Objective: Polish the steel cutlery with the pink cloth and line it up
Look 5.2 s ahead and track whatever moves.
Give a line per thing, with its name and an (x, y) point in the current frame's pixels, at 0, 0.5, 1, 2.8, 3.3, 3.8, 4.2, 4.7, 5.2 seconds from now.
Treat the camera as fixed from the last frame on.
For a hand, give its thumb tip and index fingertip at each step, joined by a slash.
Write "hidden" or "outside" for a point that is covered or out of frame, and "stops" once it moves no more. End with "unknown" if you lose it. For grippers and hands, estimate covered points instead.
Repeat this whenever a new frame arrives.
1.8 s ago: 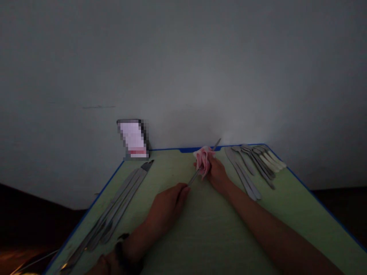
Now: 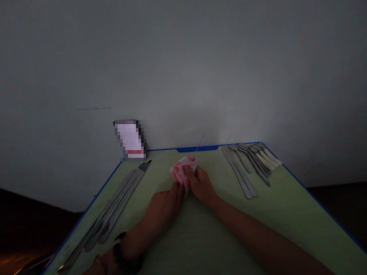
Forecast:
pink cloth: (182, 172) (205, 154) (206, 155) hidden (208, 159) (192, 166) (193, 165) (215, 146) (185, 171)
steel table knife: (190, 166) (197, 172) (198, 173) (198, 180) (199, 175) (193, 168) (194, 168) (195, 172) (190, 165)
left hand: (182, 189)/(181, 193) (185, 194)/(183, 196) (184, 194)/(182, 195) (186, 195)/(185, 196) (185, 193)/(184, 202) (181, 183)/(182, 198) (183, 183)/(178, 199) (183, 185)/(174, 202) (183, 182)/(178, 200)
right hand: (186, 167)/(184, 173) (212, 142)/(201, 149) (214, 144)/(199, 154) unknown

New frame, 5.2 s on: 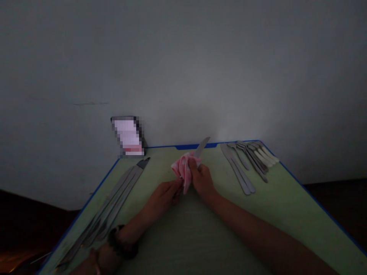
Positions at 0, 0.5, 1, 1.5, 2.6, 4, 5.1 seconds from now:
pink cloth: (184, 169) (194, 163) (184, 176) (183, 176) (185, 171) (185, 169) (194, 168)
steel table knife: (190, 163) (196, 166) (193, 163) (192, 164) (190, 169) (190, 168) (194, 175)
left hand: (182, 180)/(178, 198) (186, 192)/(187, 204) (184, 191)/(180, 205) (185, 187)/(182, 204) (186, 189)/(186, 196) (183, 188)/(183, 191) (184, 191)/(182, 192)
right hand: (191, 160)/(190, 177) (199, 156)/(196, 169) (184, 169)/(184, 174) (184, 167)/(185, 175) (190, 162)/(186, 170) (187, 164)/(184, 166) (204, 157)/(190, 170)

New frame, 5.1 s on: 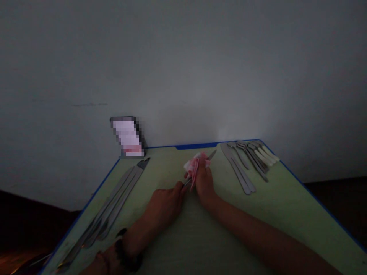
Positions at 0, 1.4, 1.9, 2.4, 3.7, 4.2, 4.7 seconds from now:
pink cloth: (194, 167) (202, 159) (196, 160) (206, 156) (201, 164) (186, 172) (187, 171)
steel table knife: (194, 173) (196, 171) (192, 171) (202, 168) (196, 173) (198, 160) (198, 162)
left hand: (184, 190)/(182, 191) (187, 188)/(189, 197) (188, 188)/(181, 199) (189, 194)/(180, 205) (186, 194)/(186, 196) (185, 188)/(183, 196) (187, 187)/(181, 200)
right hand: (204, 156)/(190, 169) (210, 147)/(203, 162) (201, 152)/(197, 158) (211, 145)/(205, 151) (208, 151)/(200, 159) (191, 161)/(186, 171) (193, 159)/(187, 171)

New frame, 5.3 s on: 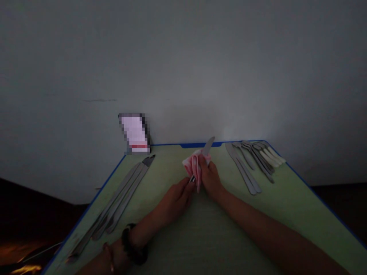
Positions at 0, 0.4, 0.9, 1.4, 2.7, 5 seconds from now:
pink cloth: (194, 166) (207, 156) (210, 154) (213, 153) (215, 151) hidden
steel table knife: (200, 165) (203, 167) (203, 173) (202, 173) (202, 173) (188, 153)
left hand: (195, 184)/(194, 193) (194, 187)/(193, 196) (196, 190)/(193, 200) (195, 189)/(192, 199) (194, 188)/(191, 199) (179, 173)/(176, 194)
right hand: (200, 155)/(197, 170) (214, 143)/(210, 158) unknown

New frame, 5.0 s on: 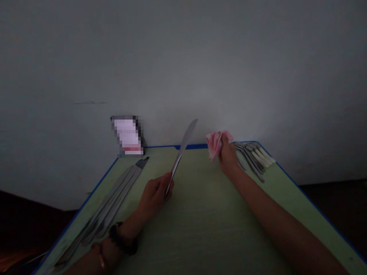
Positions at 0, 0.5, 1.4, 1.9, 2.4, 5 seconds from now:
steel table knife: (181, 155) (180, 157) (220, 171) (226, 170) stops
left hand: (171, 175)/(169, 196) (175, 179)/(176, 189) (217, 194)/(218, 182) (220, 173)/(218, 160) (224, 170)/(223, 157) unknown

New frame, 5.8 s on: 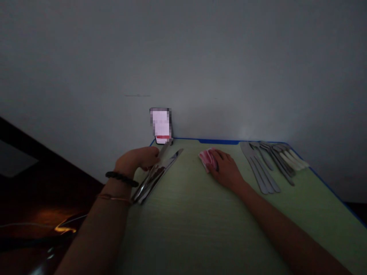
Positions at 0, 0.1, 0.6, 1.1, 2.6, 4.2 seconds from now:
pink cloth: (208, 160) (208, 160) (213, 158) (219, 155) (213, 162) (207, 163)
steel table knife: (154, 167) (156, 164) (176, 157) (196, 166) (199, 164) (198, 161)
left hand: (158, 163)/(157, 166) (164, 160)/(162, 163) (185, 154)/(184, 157) (199, 162)/(197, 154) (202, 162)/(202, 153) (199, 155)/(196, 149)
right hand: (209, 164)/(209, 151) (209, 164)/(209, 151) (215, 166)/(216, 152) (226, 157)/(223, 151) (220, 161)/(217, 149) (216, 161)/(216, 155)

